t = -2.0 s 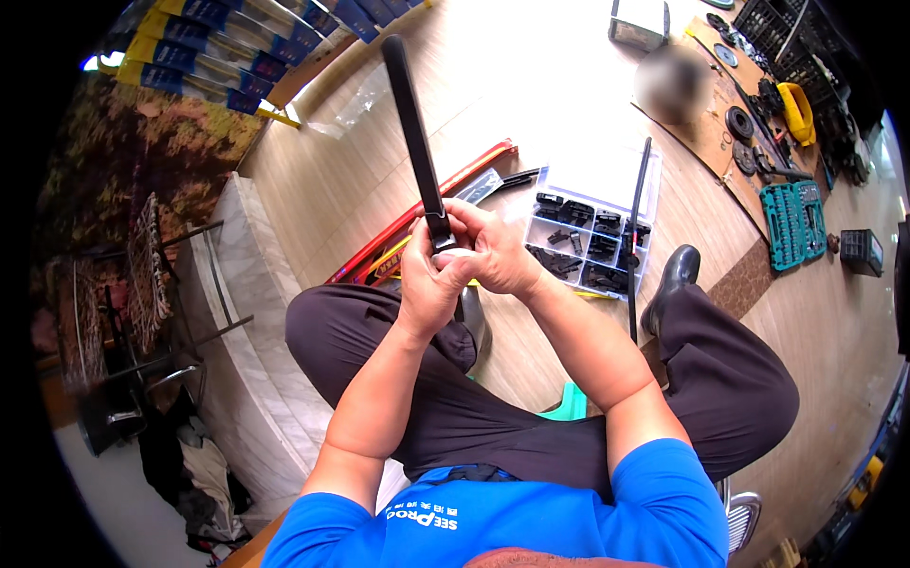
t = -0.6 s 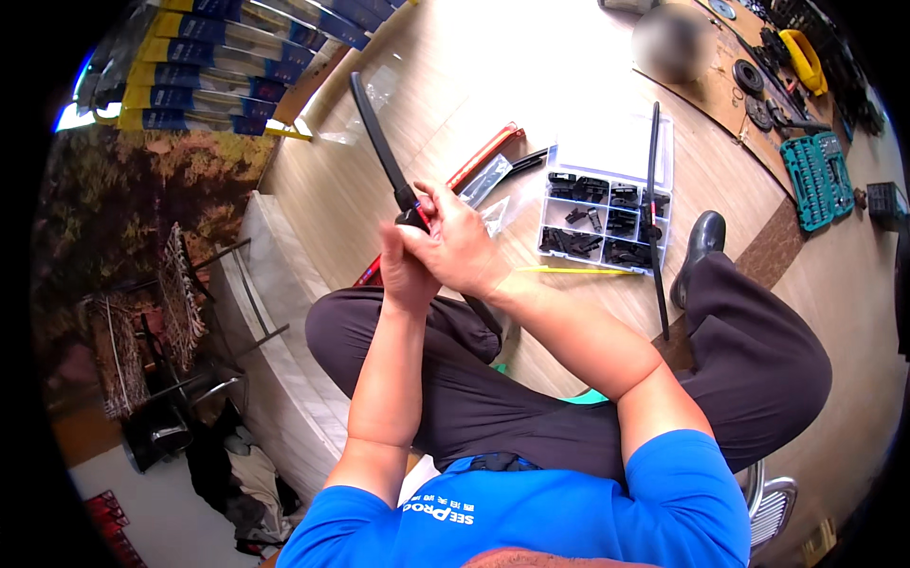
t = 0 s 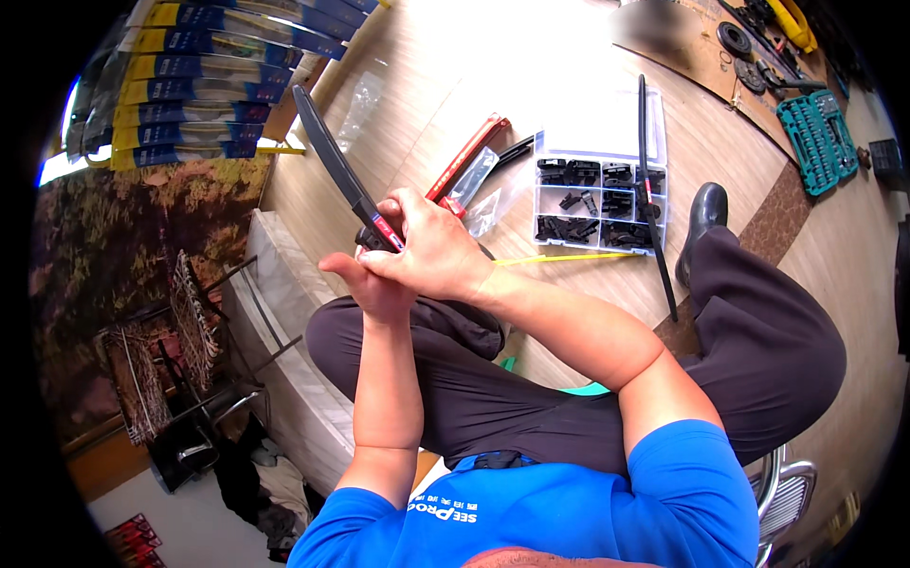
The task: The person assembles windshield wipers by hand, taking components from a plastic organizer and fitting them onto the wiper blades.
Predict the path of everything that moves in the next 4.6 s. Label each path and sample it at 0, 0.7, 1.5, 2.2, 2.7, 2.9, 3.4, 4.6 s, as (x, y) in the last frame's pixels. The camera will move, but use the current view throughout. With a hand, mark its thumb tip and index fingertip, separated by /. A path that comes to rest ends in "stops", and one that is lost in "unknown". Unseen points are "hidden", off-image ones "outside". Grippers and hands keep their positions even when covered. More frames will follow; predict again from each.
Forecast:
black wiper blade: (382, 231) (388, 224) (389, 222) (391, 210) (396, 212) (368, 228) (390, 228) (392, 227)
black wiper adapter clip: (368, 239) (378, 229) (383, 224) (400, 213) (409, 221) (433, 200) hidden hidden
left hand: (316, 266)/(393, 209) (329, 250)/(400, 207) (375, 221)/(406, 213) (347, 223)/(391, 187) (370, 201)/(400, 198) (336, 207)/(364, 199) (360, 210)/(394, 201) (362, 215)/(396, 202)
right hand: (370, 256)/(399, 198) (379, 251)/(391, 211) (384, 254)/(398, 231) (392, 234)/(419, 212) (409, 241)/(421, 221) (429, 221)/(449, 211) (565, 200)/(570, 206) (587, 203)/(590, 206)

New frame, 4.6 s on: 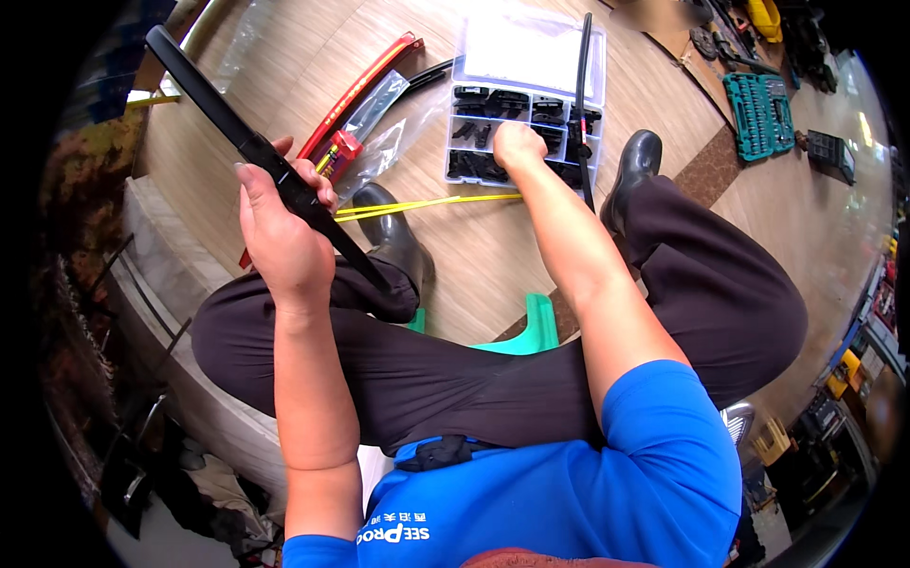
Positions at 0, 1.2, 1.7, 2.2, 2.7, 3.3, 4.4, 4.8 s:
black wiper blade: (283, 177) (304, 165) (301, 164) (307, 160) (294, 159) (297, 161) (292, 172) (283, 176)
black wiper adapter cap: hidden (333, 132) (313, 136) (310, 142) (298, 149) (283, 174) (275, 183) (258, 181)
left hand: (240, 167)/(287, 141) (240, 162)/(307, 125) (239, 164)/(304, 127) (246, 162)/(310, 128) (254, 162)/(307, 131) (228, 201)/(317, 115) (243, 205)/(308, 135) (248, 174)/(300, 139)
right hand: (507, 136)/(508, 140) (352, 136)/(332, 149) (328, 150)/(320, 146) (321, 154)/(316, 139) (311, 178)/(314, 154) (289, 198)/(314, 156) (281, 207)/(292, 171) (268, 207)/(276, 182)

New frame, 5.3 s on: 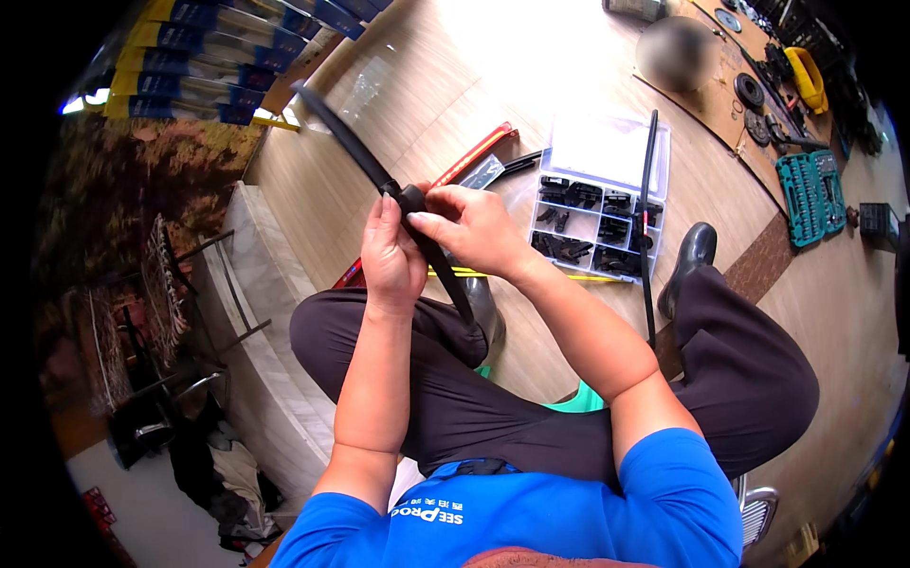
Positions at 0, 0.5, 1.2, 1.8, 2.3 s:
black wiper blade: (407, 210) (409, 215) (414, 211) (411, 216) (392, 224)
black wiper adapter cap: (412, 200) (416, 206) (421, 204) (416, 208) (392, 217)
left hand: (382, 197)/(409, 185) (396, 202)/(410, 200) (398, 201)/(418, 198) (388, 200)/(405, 202) (359, 202)/(385, 194)
right hand: (419, 223)/(420, 210) (430, 226)/(427, 212) (433, 220)/(431, 216) (438, 210)/(431, 215) (510, 176)/(522, 173)

